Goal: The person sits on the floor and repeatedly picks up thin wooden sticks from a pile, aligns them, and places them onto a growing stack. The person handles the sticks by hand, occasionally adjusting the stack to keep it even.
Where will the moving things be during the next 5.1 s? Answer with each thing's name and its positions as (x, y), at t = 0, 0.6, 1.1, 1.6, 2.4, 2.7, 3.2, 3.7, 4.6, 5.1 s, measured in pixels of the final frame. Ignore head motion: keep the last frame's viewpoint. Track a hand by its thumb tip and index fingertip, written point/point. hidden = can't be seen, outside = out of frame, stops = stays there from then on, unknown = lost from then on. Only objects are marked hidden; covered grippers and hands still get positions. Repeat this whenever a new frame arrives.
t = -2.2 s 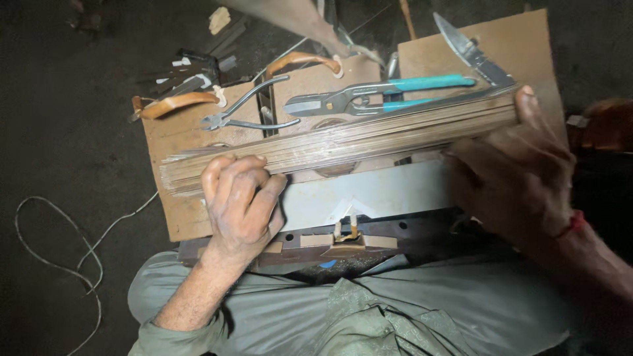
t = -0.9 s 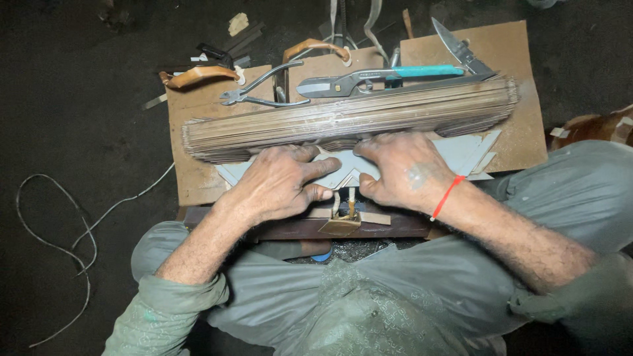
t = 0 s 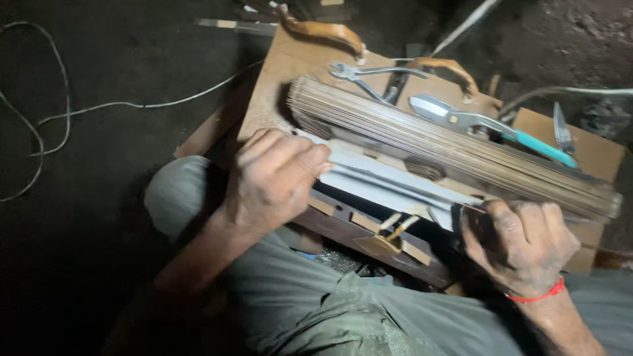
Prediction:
thin notched metal strip: (396, 184) (425, 160) (406, 116) (409, 123) (445, 144) (427, 165) (411, 155) (418, 163) (417, 157) (416, 149)
left hand: (335, 169)/(336, 151) (298, 140)/(286, 110) (298, 154)/(261, 99) (301, 150)/(271, 97) (275, 118)/(287, 107) (265, 108)/(272, 105) (263, 106)/(269, 107) (291, 118)/(277, 113) (287, 116)/(281, 107) (295, 115)/(283, 103)
right hand: (468, 220)/(487, 199) (387, 169)/(371, 139) (354, 126)/(353, 90) (350, 131)/(340, 95) (392, 154)/(378, 116) (477, 189)/(481, 180) (496, 179)/(517, 182) (488, 182)/(523, 183) (487, 176)/(511, 185) (480, 168)/(509, 160)

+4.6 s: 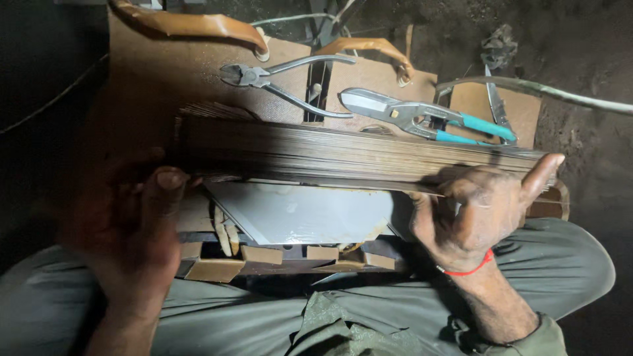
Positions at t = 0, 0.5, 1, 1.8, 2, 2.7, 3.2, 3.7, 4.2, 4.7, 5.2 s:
knife with dark flat handle: (497, 105) (497, 105) (483, 92) (515, 222) (441, 188) (436, 186) (449, 192) (506, 115) (473, 118) stops
thin notched metal strip: (351, 182) (350, 174) (348, 160) (364, 163) (359, 163) (362, 163) (358, 163) (358, 162) (362, 165) (352, 159) (351, 165)
left hand: (172, 174)/(159, 157) (184, 170)/(161, 148) (172, 149)/(145, 138) (361, 163)/(358, 155) (362, 165)/(357, 163) (366, 172)/(364, 163) (364, 164)/(372, 148) (325, 168)/(346, 153) (214, 166)/(209, 162) (222, 176)/(224, 156) (253, 173)/(230, 167)
right hand: (423, 189)/(447, 195) (415, 180)/(444, 174) (512, 105)/(511, 95) (550, 217)/(552, 185) (479, 218)/(457, 183) (467, 225)/(447, 181) (495, 245)/(477, 192) (520, 138)/(510, 127) (464, 193)/(465, 173) (454, 181)/(452, 176) (455, 185)/(455, 181)

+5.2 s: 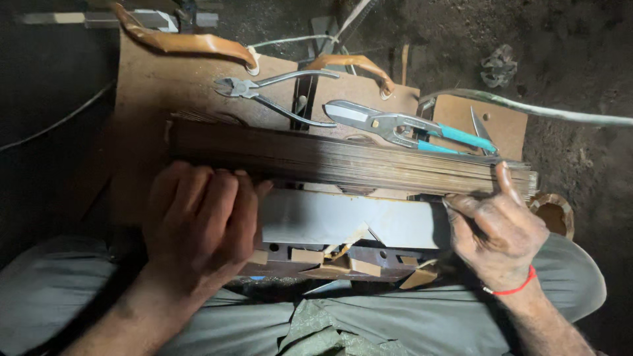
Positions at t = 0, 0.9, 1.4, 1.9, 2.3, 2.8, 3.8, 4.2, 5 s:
thin notched metal strip: (356, 212) (356, 212) (380, 243) (395, 236) (476, 269) (523, 250) (502, 226) (490, 222) (518, 265)
left hand: (259, 190)/(239, 185) (219, 191)/(231, 179) (330, 241)/(324, 213) (351, 243)/(341, 198) (398, 272)/(406, 218) (379, 229)/(403, 224) (486, 237)/(518, 215) (482, 240)/(514, 217) (488, 323)/(507, 295)
right hand: (457, 204)/(456, 201) (476, 198)/(475, 200) (388, 264)/(398, 229) (388, 259)/(393, 225) (432, 279)/(450, 247) (529, 252)/(534, 245) (485, 236)/(507, 219) (487, 235)/(501, 222) (484, 231)/(484, 224)

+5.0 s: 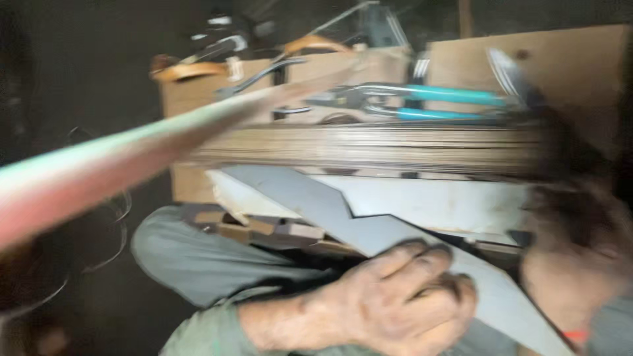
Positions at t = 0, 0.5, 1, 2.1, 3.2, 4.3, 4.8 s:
thin notched metal strip: (381, 234) (391, 241) (361, 199) (376, 184) (352, 193) (353, 174) (354, 159)
left hand: (438, 315)/(461, 281) (446, 314)/(478, 287) (438, 240)/(482, 199) (455, 195)/(491, 159) (296, 191)/(277, 186) (271, 188)/(274, 183) (271, 194)/(275, 177)
right hand: (545, 196)/(540, 185) (549, 223)/(539, 211) (560, 213)/(554, 193) (545, 220)/(560, 187) (463, 199)/(453, 187) (462, 192)/(461, 183) (460, 181)/(463, 172)

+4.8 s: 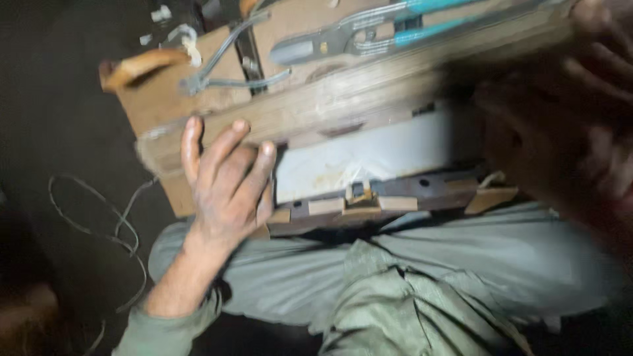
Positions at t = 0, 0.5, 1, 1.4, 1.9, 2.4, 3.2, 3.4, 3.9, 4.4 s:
thin notched metal strip: (361, 112) (368, 125) (357, 142) hidden hidden hidden hidden hidden hidden hidden
thin notched metal strip: (361, 160) (361, 160) (361, 160) (361, 169) (362, 168) (363, 171) (319, 184) (306, 168) (292, 173) (239, 163)
left hand: (268, 171)/(273, 149) (273, 172)/(272, 156) (292, 179)/(269, 170) (343, 217)/(323, 158) (352, 220)/(340, 168) (346, 214)/(333, 167) (201, 218)/(190, 208) (196, 211)/(193, 203) (203, 213)/(163, 194) (210, 215)/(158, 194)
right hand: (475, 113)/(478, 103) (488, 108)/(482, 110) (459, 144)/(454, 143) (388, 195)/(391, 164) (388, 192)/(382, 158) (387, 198)/(377, 168) (363, 173)/(344, 165) (357, 173)/(330, 160) (249, 183)/(217, 168) (223, 181)/(193, 162)

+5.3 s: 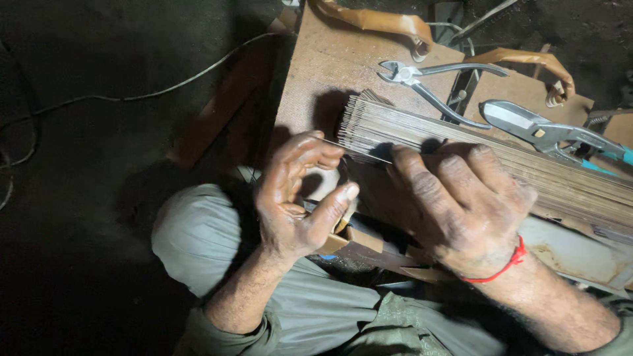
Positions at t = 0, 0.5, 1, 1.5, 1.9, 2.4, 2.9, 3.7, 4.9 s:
thin notched metal strip: (494, 193) (530, 206) (507, 196) (500, 195) (491, 190) (493, 186) (487, 182) hidden hidden
thin notched metal strip: (554, 247) (554, 247) (554, 247) (554, 247) (554, 247) (554, 247) (554, 247) (537, 246) (593, 262)
left hand: (348, 189)/(317, 137) (335, 156)/(322, 138) (333, 158)/(315, 129) (353, 163)/(326, 128) (393, 191)/(413, 176) (410, 182)/(414, 176) (412, 188)/(412, 181) (458, 232)/(450, 207) (474, 241)/(479, 201)
right hand: (406, 189)/(401, 147) (526, 215)/(551, 200) (577, 215)/(618, 218) (563, 221)/(599, 221) (595, 230)/(604, 218) (582, 232)/(587, 219) (580, 228)/(579, 209) (486, 251)/(498, 218) (497, 250)/(509, 223)

